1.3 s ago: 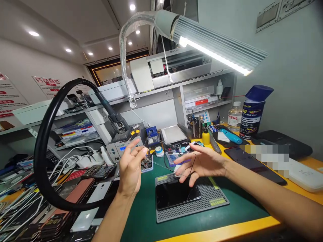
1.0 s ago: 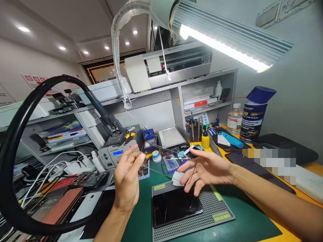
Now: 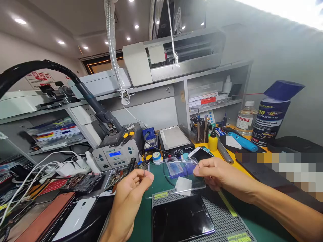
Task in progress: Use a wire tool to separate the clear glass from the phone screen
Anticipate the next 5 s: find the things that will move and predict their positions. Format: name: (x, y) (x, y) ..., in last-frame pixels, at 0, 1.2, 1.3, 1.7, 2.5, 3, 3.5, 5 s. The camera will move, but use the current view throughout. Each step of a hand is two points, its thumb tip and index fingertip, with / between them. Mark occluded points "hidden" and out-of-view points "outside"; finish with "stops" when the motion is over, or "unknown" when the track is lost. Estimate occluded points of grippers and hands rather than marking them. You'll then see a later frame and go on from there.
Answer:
clear glass sheet with black border: (174, 178) (173, 185) (173, 185) (175, 174) (174, 175) (175, 180) (175, 178) (177, 184)
left hand: (154, 173)/(151, 179) (154, 179)/(150, 197) (154, 180)/(150, 196) (147, 187)/(151, 187) (133, 179)/(136, 167) (155, 181)/(154, 190) (156, 183)/(154, 193) (153, 184)/(152, 192)
right hand: (193, 172)/(207, 177) (192, 176)/(207, 181) (192, 175)/(206, 180) (202, 169)/(191, 165) (195, 163)/(200, 170) (193, 170)/(199, 177) (192, 171)/(201, 179) (191, 174)/(202, 182)

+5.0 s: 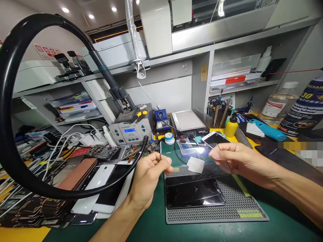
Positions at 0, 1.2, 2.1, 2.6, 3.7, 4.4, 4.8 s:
clear glass sheet with black border: (194, 161) (193, 159) (196, 191) (201, 195) (199, 192) (197, 187) (195, 171)
left hand: (171, 158)/(169, 165) (175, 162)/(171, 170) (183, 165)/(179, 171) (184, 165)/(181, 171) (187, 164)/(183, 173) (185, 161)/(185, 168) (200, 179)/(195, 183)
right hand: (210, 154)/(220, 163) (211, 160)/(217, 165) (202, 178)/(204, 181) (204, 182)/(209, 187) (202, 180)/(210, 187) (200, 176)/(210, 182) (200, 171)/(206, 176)

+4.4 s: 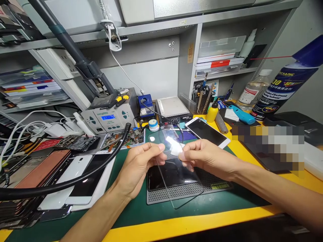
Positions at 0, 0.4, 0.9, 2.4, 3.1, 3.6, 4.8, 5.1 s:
clear glass sheet with black border: (176, 169) (175, 154) (175, 154) (180, 154) (181, 156) (186, 163) (153, 156) (153, 156)
left hand: (165, 145)/(165, 152) (178, 162)/(174, 166) (177, 163)/(173, 167) (170, 156)/(170, 163) (176, 166)/(176, 168) (158, 143)/(167, 143) (149, 149)/(150, 155) (149, 149)/(151, 157)
right hand: (180, 158)/(189, 163) (180, 154)/(185, 158) (180, 157)/(186, 161) (184, 149)/(187, 154) (185, 147)/(188, 151) (187, 156)/(192, 158) (186, 107)/(189, 103) (186, 106)/(189, 103)

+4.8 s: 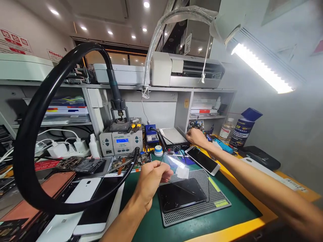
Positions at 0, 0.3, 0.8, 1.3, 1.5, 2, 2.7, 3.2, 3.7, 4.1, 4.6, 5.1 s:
clear glass sheet with black border: (174, 171) (174, 171) (173, 167) (175, 164) stops
clear glass sheet with black border: hidden hidden hidden hidden hidden hidden hidden hidden (181, 132) (181, 127) (186, 123) (186, 126)
left hand: (171, 165)/(171, 171) (171, 166)/(172, 172) (167, 162)/(167, 168) (160, 157)/(161, 161) (160, 157)/(160, 161) (159, 157)/(160, 160) (160, 156)/(160, 161) (161, 157)/(161, 162) (161, 156)/(161, 162) (159, 156)/(160, 160) (159, 156)/(159, 161) (163, 156)/(161, 161)
right hand: (184, 137)/(186, 134) (185, 136)/(186, 134) (187, 136)/(188, 133) (186, 136)/(188, 133) (186, 136)/(188, 133) (188, 132)/(190, 131) (187, 135)/(188, 134) (188, 135)/(189, 132) (185, 134)/(186, 131) (186, 129)/(188, 126) (198, 125)/(197, 124) (204, 134)/(201, 135)

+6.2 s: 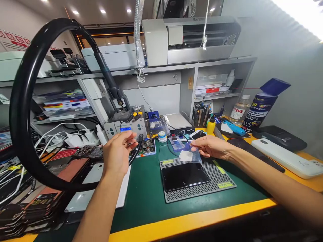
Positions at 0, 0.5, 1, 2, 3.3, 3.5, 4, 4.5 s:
clear glass sheet with black border: (147, 131) (152, 132) (160, 143) (176, 154) (174, 148) (182, 144) (177, 146) (143, 143)
clear glass sheet with black border: (185, 149) (178, 143) (180, 139) (190, 154) (198, 144) (202, 143) stops
left hand: (133, 132)/(131, 134) (139, 133)/(137, 135) (150, 136)/(149, 139) (164, 152)/(163, 155) (169, 166)/(173, 155) (172, 161)/(179, 146) (177, 151)/(176, 146) (142, 141)/(142, 141)
right hand: (190, 143)/(190, 146) (185, 140)/(184, 142) (188, 142)/(188, 144) (193, 170)/(185, 145) (209, 152)/(203, 132) (210, 149)/(205, 130) (211, 147)/(205, 130) (214, 145)/(206, 129)

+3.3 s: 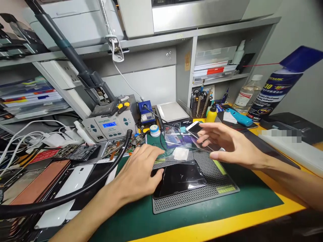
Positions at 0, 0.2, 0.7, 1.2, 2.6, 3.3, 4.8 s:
clear glass sheet with black border: (166, 147) (175, 140) (170, 142) (128, 142) (123, 143) hidden hidden
clear glass sheet with black border: (194, 143) (199, 141) (200, 139) (197, 140) (192, 148) (188, 176) (185, 173)
left hand: (159, 168)/(164, 154) (164, 161)/(173, 143) (169, 149)/(169, 142) (125, 140)/(127, 138) (118, 138)/(117, 132) (162, 200)/(168, 164) (154, 189)/(159, 161)
right hand: (207, 154)/(201, 127) (209, 150)/(204, 124) (211, 146)/(203, 123) (214, 144)/(205, 122) (207, 160)/(199, 133) (202, 187)/(188, 155) (207, 181)/(191, 149)

